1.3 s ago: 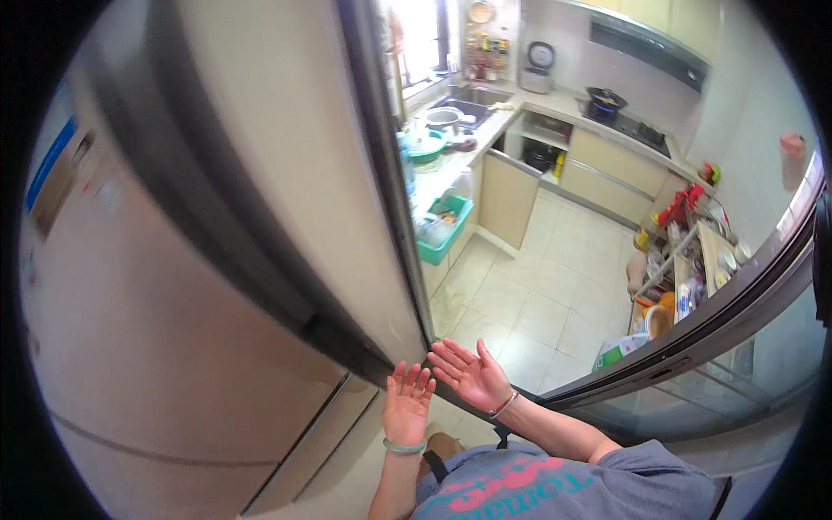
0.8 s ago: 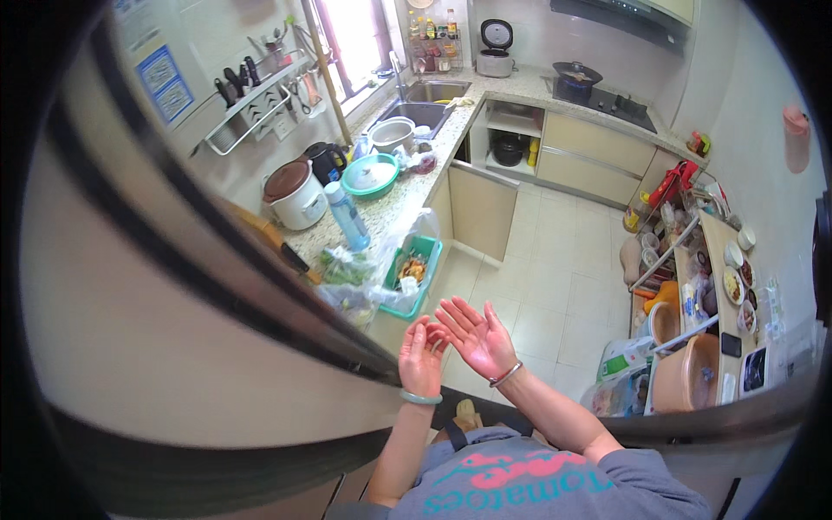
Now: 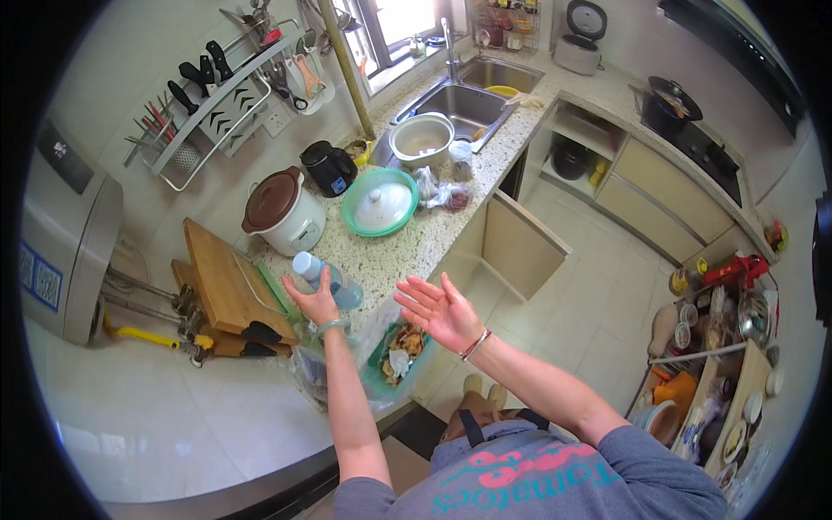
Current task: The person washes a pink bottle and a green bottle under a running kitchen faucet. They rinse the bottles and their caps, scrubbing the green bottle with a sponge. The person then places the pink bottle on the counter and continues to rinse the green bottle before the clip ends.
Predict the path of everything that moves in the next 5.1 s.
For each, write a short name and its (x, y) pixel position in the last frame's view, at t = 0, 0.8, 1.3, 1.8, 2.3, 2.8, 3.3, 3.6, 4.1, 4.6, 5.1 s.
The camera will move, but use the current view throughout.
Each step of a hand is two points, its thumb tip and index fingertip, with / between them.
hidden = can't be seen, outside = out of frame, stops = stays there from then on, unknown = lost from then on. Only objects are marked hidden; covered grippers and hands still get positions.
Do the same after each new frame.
translucent blue water bottle: (337, 286) (476, 206) (600, 168) (585, 124) (544, 96) (511, 95) (499, 95) (495, 99) (487, 105) stops
pale blue bottle cap: (306, 265) (467, 155) (620, 88) (607, 78) (554, 46) (510, 36) (489, 41) (483, 43) stops
left hand: (326, 269)/(285, 275) (494, 182)/(453, 158) (615, 133)/(590, 121) (604, 116)/(583, 93) (558, 89)/(537, 73) (523, 77)/(504, 76) (505, 71)/(489, 75) (499, 76)/(488, 79) (496, 83)/(485, 88) stops
right hand: (448, 272)/(410, 278) (503, 229)/(497, 178) (620, 179)/(597, 168) (612, 98)/(599, 99) (543, 68)/(543, 67) (503, 60)/(505, 59) (485, 65)/(487, 65) (480, 67)/(482, 66) (486, 75)/(481, 76) stops

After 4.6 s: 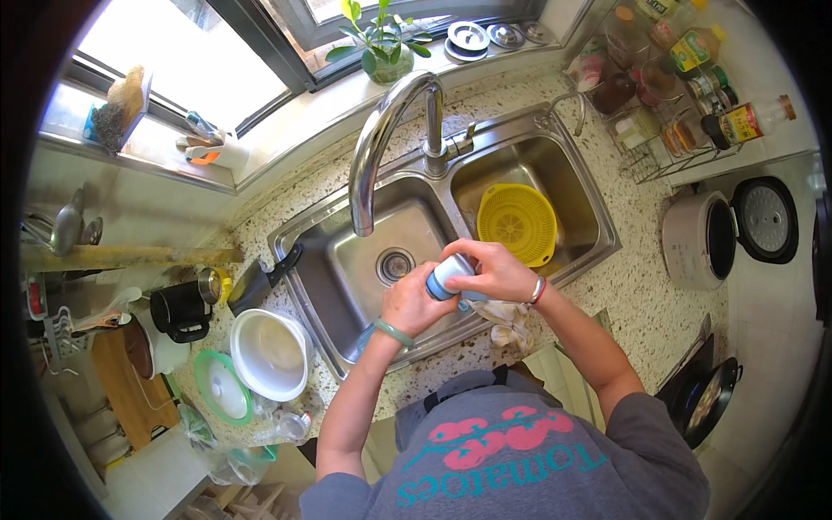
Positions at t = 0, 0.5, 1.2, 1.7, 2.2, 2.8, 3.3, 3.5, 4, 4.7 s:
translucent blue water bottle: (410, 309) (410, 306) (418, 305) (392, 328) (384, 346) (380, 341) (380, 327) (379, 330) (383, 328) (380, 322)
pale blue bottle cap: (455, 272) (469, 254) (522, 233) (502, 221) stops
left hand: (461, 299)/(443, 274) (467, 291)/(455, 260) (450, 283)/(430, 258) (416, 302)/(403, 280) (402, 307)/(388, 299) (393, 290)/(383, 287) (399, 275)/(381, 272) (398, 276)/(378, 274) (402, 274)/(385, 269) (394, 268)/(376, 264)
right hand: (456, 285)/(449, 261) (469, 271)/(465, 252) (515, 231)/(519, 228) (497, 199)/(502, 202) (474, 125)/(479, 142) (368, 252)/(376, 258) (376, 246)/(382, 251) (374, 238)/(377, 240) (378, 233)/(378, 245) (370, 244)/(374, 249)

